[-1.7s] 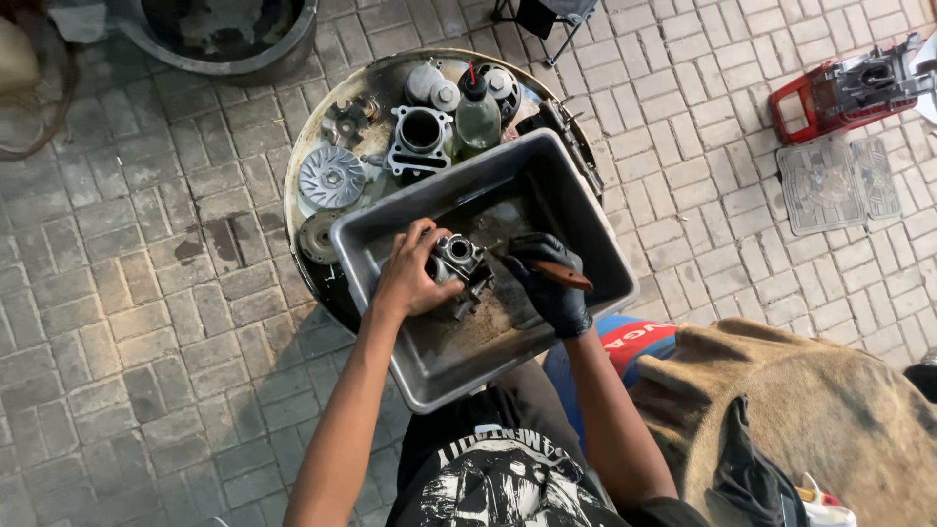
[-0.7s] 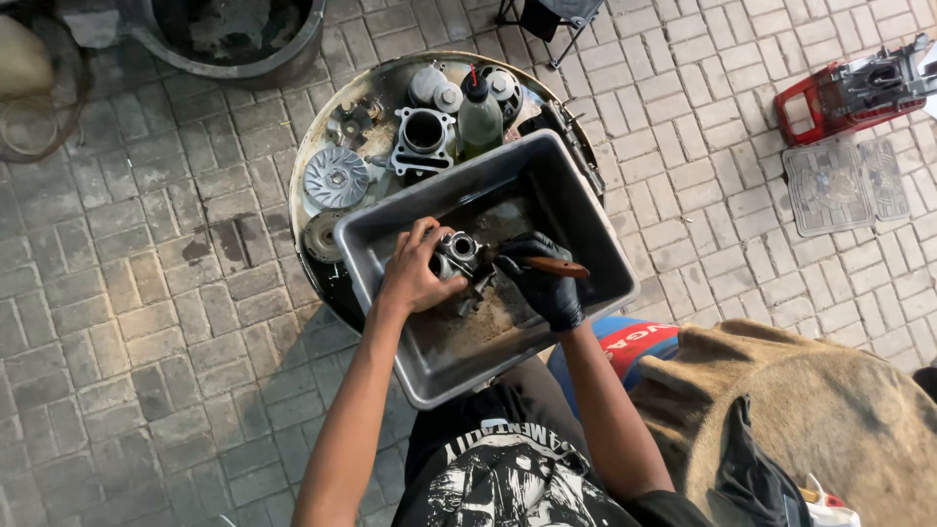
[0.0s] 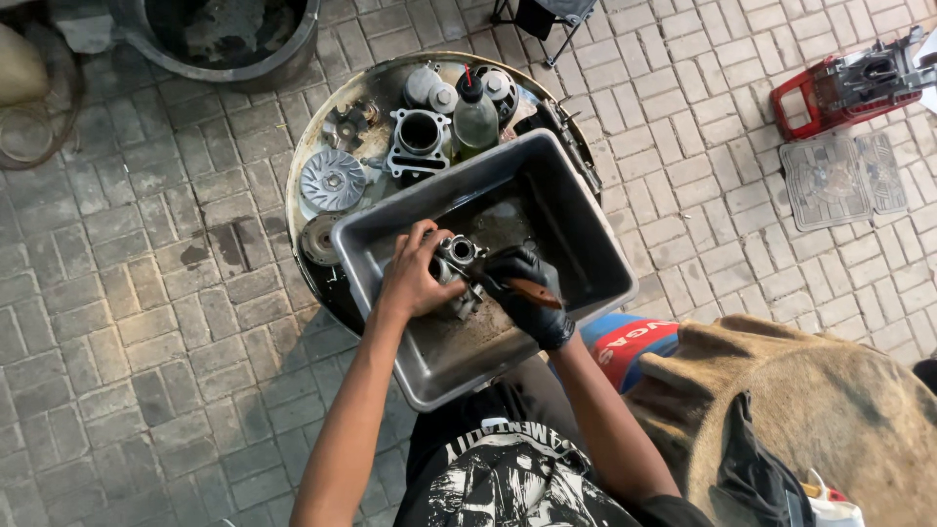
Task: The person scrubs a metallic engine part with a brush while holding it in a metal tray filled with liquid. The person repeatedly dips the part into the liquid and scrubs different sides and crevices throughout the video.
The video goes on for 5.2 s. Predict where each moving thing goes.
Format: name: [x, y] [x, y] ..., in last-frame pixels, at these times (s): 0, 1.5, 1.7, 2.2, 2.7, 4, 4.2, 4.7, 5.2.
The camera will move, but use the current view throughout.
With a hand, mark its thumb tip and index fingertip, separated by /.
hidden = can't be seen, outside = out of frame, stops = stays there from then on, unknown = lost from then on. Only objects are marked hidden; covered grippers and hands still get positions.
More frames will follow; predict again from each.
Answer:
brush with brown wooden handle: [517, 287] [533, 276] [521, 289] [543, 256] [537, 255] [490, 247] [497, 233] [490, 228] [475, 203]
left hand: [463, 286]/[451, 241] [468, 287]/[450, 241] [467, 288]/[451, 242] [462, 285]/[449, 238] [462, 284]/[450, 240] [458, 282]/[449, 238] [459, 282]/[449, 237] [455, 272]/[445, 232] [444, 257]/[433, 228]
right hand: [488, 273]/[491, 270] [501, 264]/[507, 261] [498, 267]/[503, 264] [502, 251]/[508, 244] [493, 253]/[500, 248] [476, 235]/[485, 227] [461, 238]/[470, 230] [451, 237]/[461, 221] [454, 209]/[458, 199]

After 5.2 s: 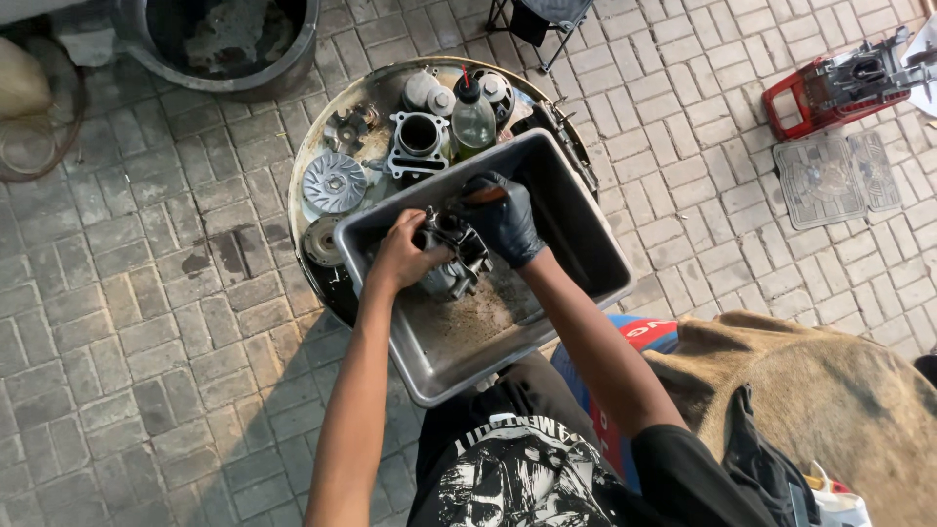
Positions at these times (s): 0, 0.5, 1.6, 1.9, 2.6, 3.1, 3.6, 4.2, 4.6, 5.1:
brush with brown wooden handle: [474, 201] [464, 197] [526, 190] [506, 167] [468, 190] [470, 185] [523, 185] [486, 187] [468, 192] [473, 180]
right hand: [454, 207]/[457, 197] [450, 212]/[457, 198] [515, 183]/[520, 187] [466, 180]/[483, 169] [453, 206]/[464, 193] [459, 203]/[470, 193] [502, 188]/[516, 186] [459, 190]/[467, 179] [450, 195]/[460, 185] [449, 195]/[463, 186]

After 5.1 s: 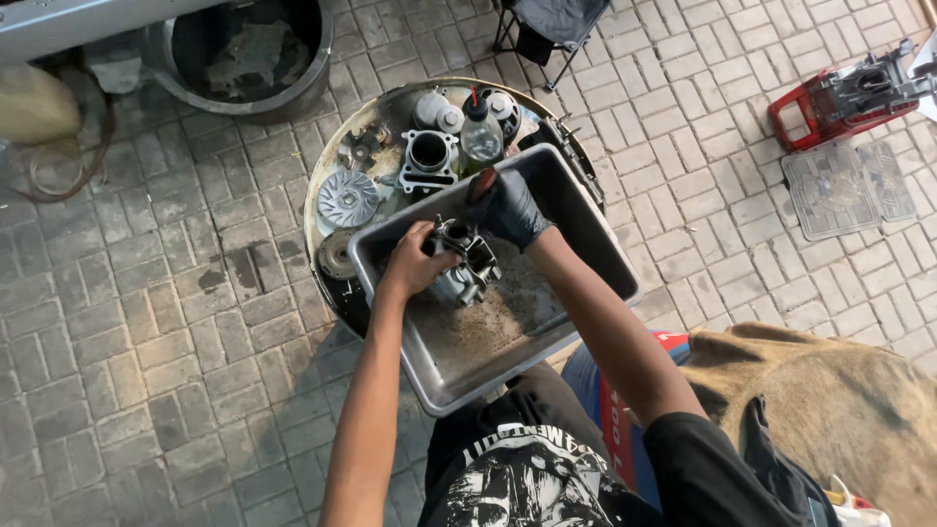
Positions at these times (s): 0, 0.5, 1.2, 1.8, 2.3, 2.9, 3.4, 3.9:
brush with brown wooden handle: [479, 192] [476, 194] [508, 191] [537, 187] [482, 185] [472, 190] [474, 191] [461, 194]
right hand: [456, 207]/[469, 198] [462, 207]/[479, 197] [493, 198]/[507, 196] [509, 191]/[523, 193] [464, 202]/[477, 190] [460, 192]/[469, 187] [455, 205]/[470, 199] [453, 197]/[465, 194]

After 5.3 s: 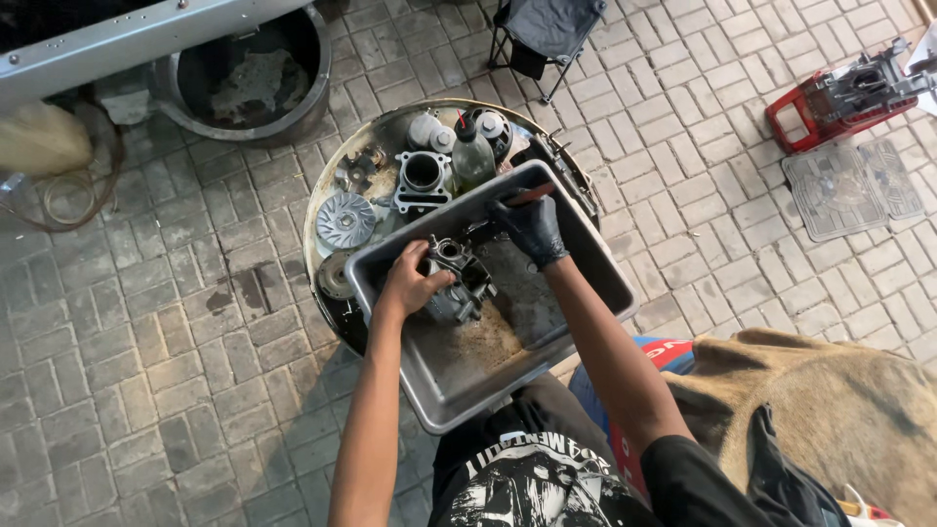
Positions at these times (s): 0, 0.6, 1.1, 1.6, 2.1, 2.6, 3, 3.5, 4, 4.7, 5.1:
brush with brown wooden handle: [512, 202] [464, 211] [464, 203] [457, 213] [470, 197] [505, 231] [470, 227] [470, 222] [487, 219] [506, 235] [497, 252]
left hand: [448, 275]/[437, 249] [445, 273]/[439, 251] [446, 274]/[439, 248] [446, 271]/[439, 249] [445, 275]/[432, 251] [444, 279]/[434, 251] [447, 282]/[436, 253] [448, 280]/[435, 254] [479, 282]/[456, 255] [476, 288]/[460, 255] [471, 292]/[460, 255]
right hand: [486, 205]/[496, 204] [442, 224]/[456, 214] [445, 218]/[460, 209] [443, 221]/[458, 213] [459, 200]/[474, 201] [494, 231]/[499, 224] [459, 232]/[462, 223] [450, 235]/[454, 228] [466, 239]/[475, 230] [478, 248]/[486, 244] [470, 249]/[482, 248]

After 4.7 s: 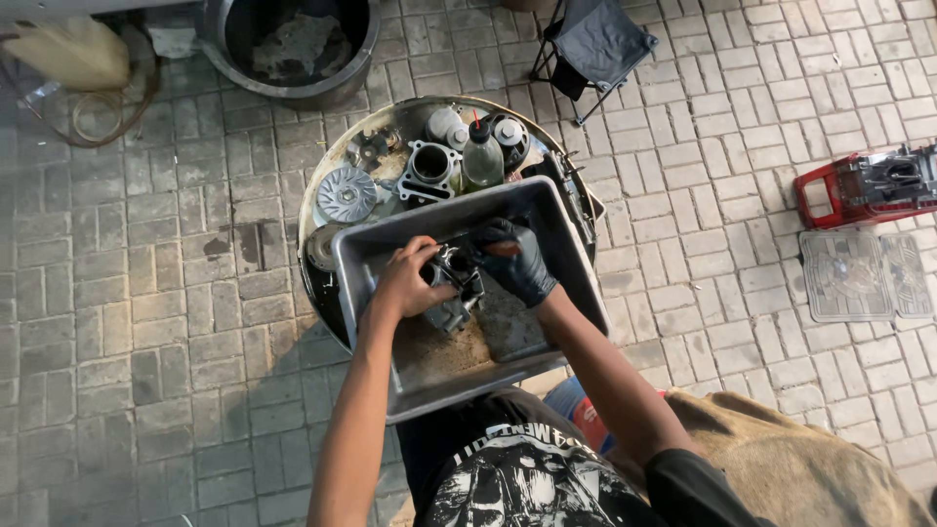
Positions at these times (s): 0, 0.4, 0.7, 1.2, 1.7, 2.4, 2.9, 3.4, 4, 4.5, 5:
brush with brown wooden handle: [490, 249] [479, 263] [515, 231] [510, 226] [484, 238] [458, 253] [471, 251] [466, 248] [471, 253] [479, 257] [481, 245]
right hand: [460, 255]/[469, 253] [453, 255]/[465, 257] [488, 232]/[500, 228] [506, 215]/[506, 223] [453, 246]/[463, 241] [432, 265]/[440, 254] [448, 260]/[453, 250] [445, 260]/[446, 249] [445, 265]/[452, 257] [464, 268]/[467, 264] [472, 268]/[472, 257]

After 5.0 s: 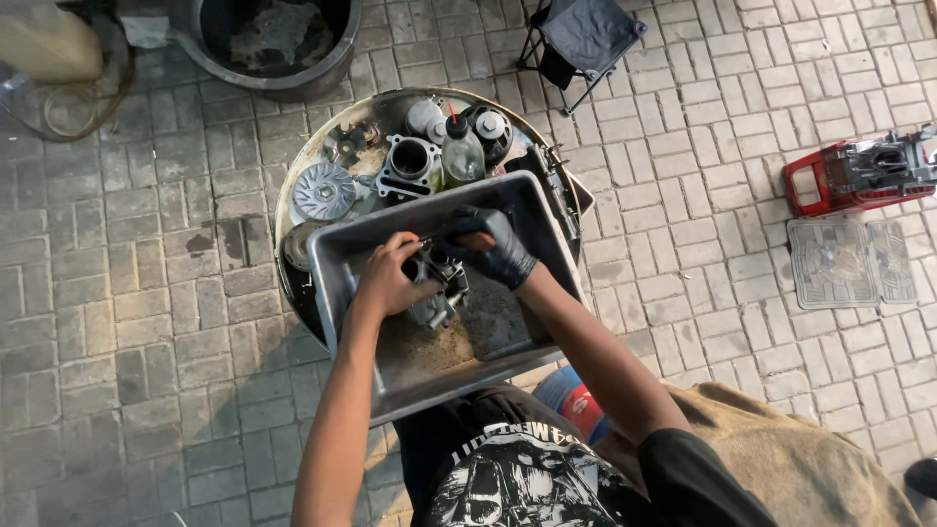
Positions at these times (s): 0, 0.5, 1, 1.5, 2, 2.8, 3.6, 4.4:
brush with brown wooden handle: [461, 240] [495, 224] [498, 221] [465, 235] [474, 240] [478, 249] [503, 234] [492, 282]
left hand: [439, 289]/[428, 252] [442, 293]/[429, 253] [438, 289]/[424, 251] [437, 291]/[429, 252] [446, 286]/[435, 249] [446, 289]/[433, 251] [433, 286]/[418, 252] [437, 269]/[419, 245]
right hand: [452, 264]/[452, 252] [475, 232]/[483, 222] [490, 218]/[492, 220] [446, 251]/[446, 244] [432, 246]/[435, 232] [437, 275]/[436, 249] [495, 239]/[501, 235] [465, 284]/[462, 274]

